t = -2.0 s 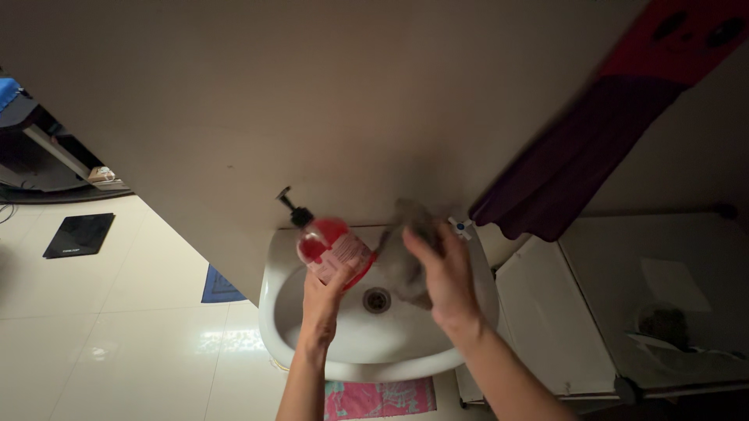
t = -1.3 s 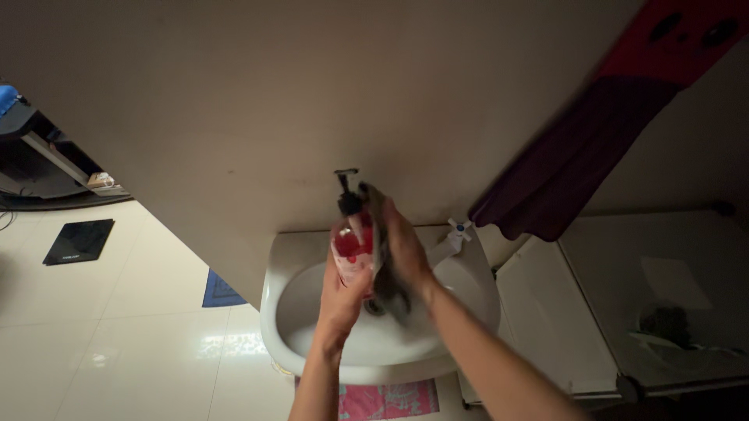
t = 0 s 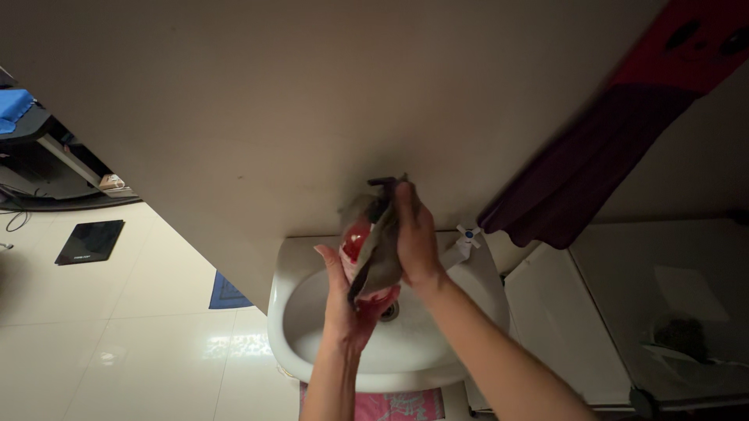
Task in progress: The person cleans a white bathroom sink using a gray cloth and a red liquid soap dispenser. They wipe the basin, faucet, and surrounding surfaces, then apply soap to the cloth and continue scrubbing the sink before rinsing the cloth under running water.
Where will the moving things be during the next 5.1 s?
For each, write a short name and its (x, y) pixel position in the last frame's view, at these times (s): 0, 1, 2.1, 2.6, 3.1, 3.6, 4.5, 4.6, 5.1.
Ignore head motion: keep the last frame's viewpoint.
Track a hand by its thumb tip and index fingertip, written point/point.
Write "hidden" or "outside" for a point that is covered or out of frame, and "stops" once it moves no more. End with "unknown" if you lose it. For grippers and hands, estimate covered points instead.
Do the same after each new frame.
red soap pump bottle: (364, 257) (327, 268) (407, 285) (421, 277) (419, 288) (411, 280) (432, 279) (430, 276) (426, 287)
gray cloth: (378, 248) (389, 240) (346, 255) stops
left hand: (315, 248)/(374, 237) (286, 259)/(327, 245) (380, 279)/(399, 273) (403, 280)/(421, 268) (397, 283)/(416, 282) (393, 273)/(416, 271) (408, 268)/(415, 266) (402, 270)/(417, 270) (401, 260)/(412, 256)
right hand: (403, 187)/(377, 191) (409, 190)/(394, 185) (459, 235)/(454, 229) (414, 296)/(444, 263) (411, 275)/(421, 260) (419, 263)/(421, 256) (447, 267)/(435, 274) (445, 270)/(432, 271) (443, 264)/(428, 266)

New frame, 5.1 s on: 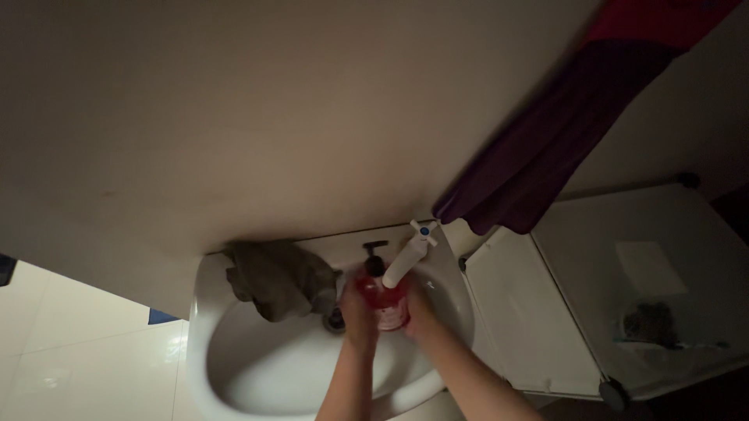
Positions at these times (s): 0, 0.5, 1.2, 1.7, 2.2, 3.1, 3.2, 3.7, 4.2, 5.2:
red soap pump bottle: (384, 299) (369, 295) (390, 294) (371, 317) (351, 331) (278, 333) (273, 334) (272, 280) (312, 295) (347, 252)
gray cloth: (279, 280) (279, 280) (279, 280) (279, 280) (279, 280) (243, 277) (278, 261) (241, 300) (326, 243) (323, 313)
left hand: (352, 273)/(365, 267) (347, 303)/(366, 287) (353, 277)/(382, 278) (378, 310)/(374, 297) (358, 330)/(343, 301) (207, 337)/(263, 308) (195, 342)/(263, 305) (256, 292)/(266, 259) (263, 275)/(295, 249) (273, 293)/(297, 282)
right hand: (401, 270)/(386, 273) (383, 299)/(393, 275) (407, 289)/(409, 269) (387, 303)/(389, 298) (413, 242)/(416, 235) (285, 282)/(286, 262) (292, 273)/(301, 248) (248, 329)/(269, 258) (343, 226)/(313, 222) (376, 235)/(351, 228)

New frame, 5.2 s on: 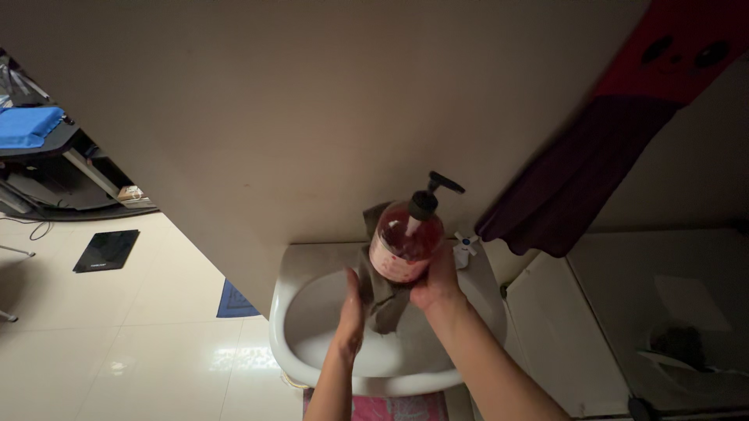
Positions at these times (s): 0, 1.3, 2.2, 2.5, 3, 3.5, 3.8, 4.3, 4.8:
red soap pump bottle: (406, 240) (391, 256) (406, 255) (408, 237) (405, 252) (398, 245) (397, 242) (404, 233) (408, 234)
gray cloth: (380, 290) (400, 298) (378, 218) (376, 208) (384, 211) (394, 303) (367, 231) (395, 298) (387, 203)
left hand: (347, 266)/(360, 265) (351, 243)/(382, 233) (356, 225)/(380, 207) (375, 234)/(368, 203) (367, 214)/(390, 195) (360, 244)/(387, 236) (362, 243)/(381, 221) (363, 243)/(374, 249) (390, 211)/(370, 185)
right hand: (431, 228)/(411, 222) (428, 234)/(438, 226) (387, 259)/(417, 220) (384, 232)/(418, 202) (387, 255)/(410, 213) (374, 261)/(409, 214) (364, 263)/(417, 214) (387, 261)/(408, 216) (379, 267)/(408, 215)

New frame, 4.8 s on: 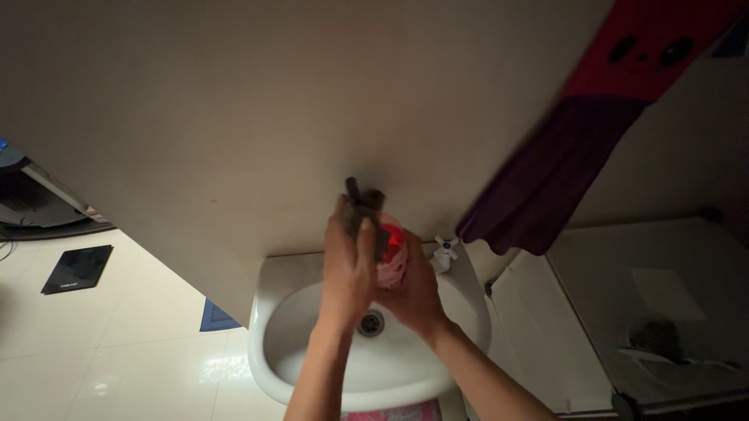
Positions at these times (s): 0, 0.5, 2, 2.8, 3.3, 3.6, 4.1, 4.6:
red soap pump bottle: (387, 249) (399, 231) (321, 274) (279, 264) stops
gray cloth: (364, 216) (360, 253) (348, 340) (323, 348) (337, 340) (355, 332) (353, 331) (375, 320)
left hand: (366, 226)/(345, 198) (422, 285)/(395, 242) (308, 308)/(329, 291) (289, 339)/(310, 326) (301, 331)/(324, 317) (320, 324)/(342, 314) (316, 328)/(335, 312) (348, 300)/(362, 297)
right hand: (357, 286)/(387, 228) (396, 255)/(414, 231) (308, 306)/(319, 246) (274, 288)/(288, 240) (317, 267)/(324, 249) (424, 249)/(439, 240) (449, 264)/(452, 240) (446, 257)/(434, 252)

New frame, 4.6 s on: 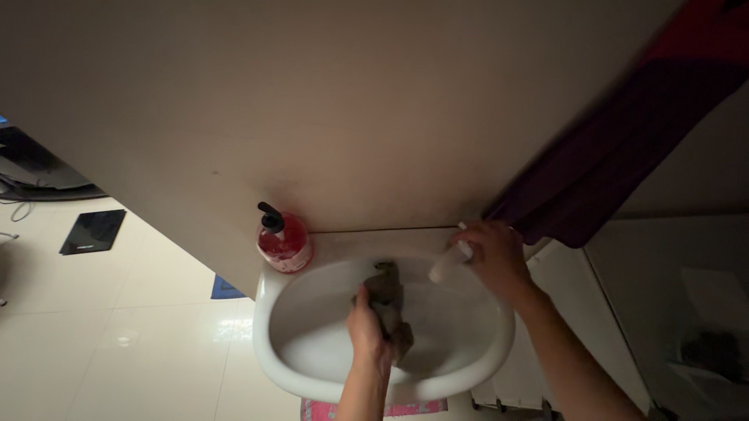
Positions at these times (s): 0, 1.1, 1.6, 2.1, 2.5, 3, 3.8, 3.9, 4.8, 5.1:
gray cloth: (387, 309) (421, 278) (425, 271) (425, 268) (421, 270) (422, 274) (413, 280) (411, 281) (374, 281) (376, 278)
white cross-shaped faucet handle: (466, 237) (481, 232) stops
left hand: (359, 286)/(374, 283) (410, 271)/(432, 264) (412, 270)/(430, 268) (418, 271)/(431, 265) (406, 271)/(422, 267) (428, 272)/(414, 277) (401, 278)/(418, 283) (399, 282)/(414, 288) (346, 279)/(360, 293) (349, 281)/(361, 300)
right hand: (471, 246)/(457, 240) (416, 278)/(442, 268) (423, 266)/(441, 262) (426, 261)/(423, 277) (423, 264)/(422, 276) (427, 266)/(437, 264) (420, 266)/(416, 273) (418, 265)/(414, 272) (364, 267)/(357, 269) (379, 254)/(365, 271)

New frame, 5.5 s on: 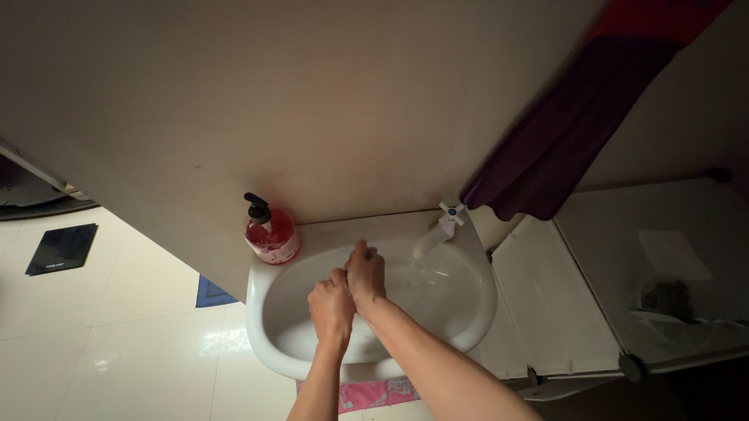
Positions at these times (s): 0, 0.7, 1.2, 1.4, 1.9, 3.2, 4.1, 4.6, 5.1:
gray cloth: (356, 264) (345, 241) (342, 303) (337, 278) (332, 268) (348, 265) (346, 248) (299, 308) (336, 355)
white cross-shaped faucet handle: (452, 213) (452, 213) (452, 213) (451, 212) (451, 211) hidden (438, 220) stops
left hand: (337, 269)/(346, 281) (324, 222)/(329, 235) (330, 277)/(317, 293) (312, 267)/(308, 283) (307, 257)/(301, 277) (304, 245)/(297, 244) (337, 268)/(335, 216) (250, 286)/(254, 269) (265, 295)/(277, 284)
right hand: (363, 241)/(353, 264) (343, 180)/(350, 207) (352, 277)/(353, 268) (414, 224)/(414, 221) (429, 208)/(448, 206) (365, 204)/(367, 212) (366, 270)/(359, 201) (285, 308)/(312, 277) (357, 361)/(348, 352)

